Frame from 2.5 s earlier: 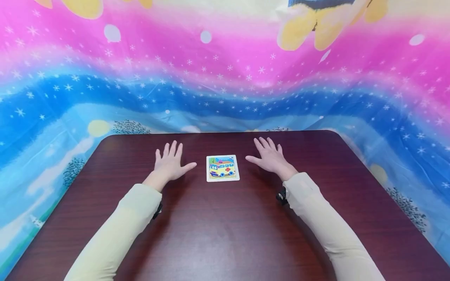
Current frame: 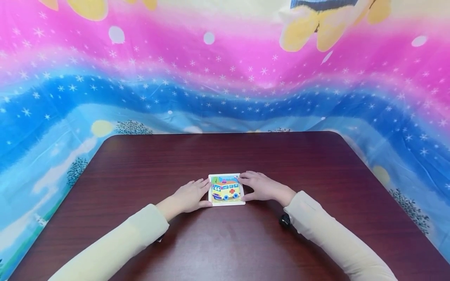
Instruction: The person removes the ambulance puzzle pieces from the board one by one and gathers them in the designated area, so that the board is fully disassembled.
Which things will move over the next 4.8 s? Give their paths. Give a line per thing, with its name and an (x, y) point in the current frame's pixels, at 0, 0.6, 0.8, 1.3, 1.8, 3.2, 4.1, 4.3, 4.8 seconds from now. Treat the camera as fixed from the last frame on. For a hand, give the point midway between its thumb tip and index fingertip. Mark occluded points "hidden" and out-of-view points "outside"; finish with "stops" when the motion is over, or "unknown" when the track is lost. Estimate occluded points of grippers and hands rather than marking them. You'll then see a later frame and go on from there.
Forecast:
green corner puzzle piece: (217, 181) (217, 181) (217, 181) (217, 181) (217, 180) (237, 170) (253, 176) stops
right hand: (242, 190) (239, 187) (231, 184) (220, 183) (221, 182) (241, 169) (258, 174) stops

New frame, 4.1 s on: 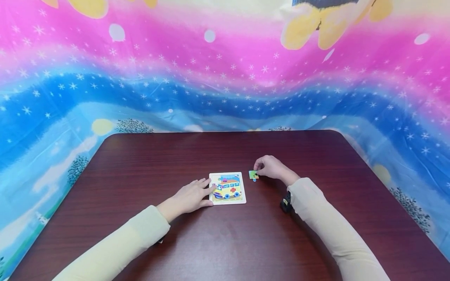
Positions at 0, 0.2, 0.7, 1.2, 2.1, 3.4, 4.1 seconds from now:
right hand: (259, 173) (259, 173) (259, 173) (255, 171) (233, 175) (222, 182) (223, 183)

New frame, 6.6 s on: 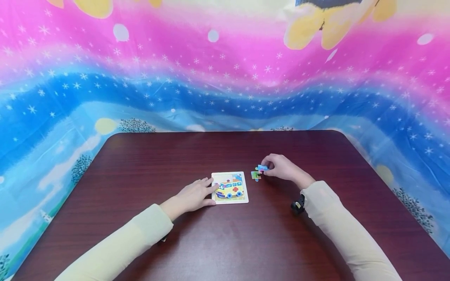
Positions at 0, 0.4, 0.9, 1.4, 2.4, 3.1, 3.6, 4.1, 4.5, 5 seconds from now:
blue puzzle piece with red siren: (262, 169) (269, 172) (269, 174) (269, 174) hidden hidden (271, 174) stops
right hand: (266, 171) (273, 174) (273, 176) (273, 175) (253, 172) (238, 180) (237, 184) (237, 184) (237, 184) (237, 180)

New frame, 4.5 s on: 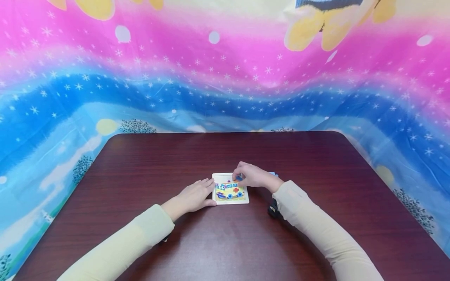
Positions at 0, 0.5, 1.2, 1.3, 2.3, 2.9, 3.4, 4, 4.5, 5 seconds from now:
blue and orange corner puzzle piece: (239, 178) (239, 177) (239, 176) (239, 176) (267, 170) (282, 173) stops
right hand: (238, 184) (237, 180) (239, 179) (239, 179) (270, 170) (285, 174) (287, 175) (284, 173) (270, 169) (250, 173)

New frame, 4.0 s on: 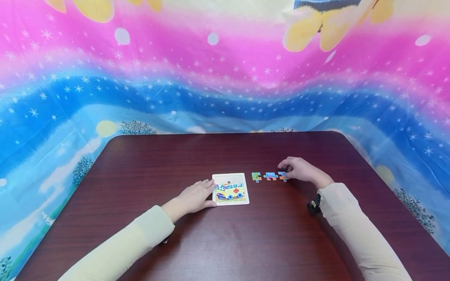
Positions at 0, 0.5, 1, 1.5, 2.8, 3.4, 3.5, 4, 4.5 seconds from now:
puzzle piece with cartoon eyes: (221, 188) (221, 188) (221, 188) (221, 188) (221, 188) (221, 187) (221, 187) (221, 186) (231, 184)
right hand: (284, 173) (270, 170) (250, 173) (232, 182) (225, 190) (226, 187) (226, 187) (227, 187) (237, 182)

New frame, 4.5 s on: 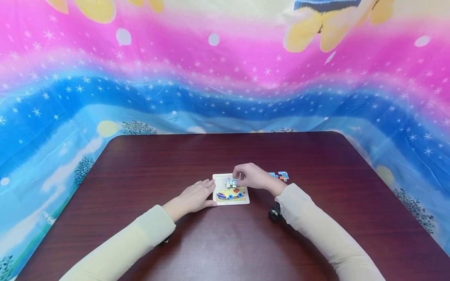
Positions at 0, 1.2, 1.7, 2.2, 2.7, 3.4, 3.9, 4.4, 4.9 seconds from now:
puzzle piece with cartoon eyes: (231, 183) (260, 189) (260, 189) (260, 189) (260, 190) (260, 190) hidden hidden hidden
right hand: (238, 182) (266, 189) (266, 189) (266, 188) (255, 181) (237, 183) (232, 190) stops

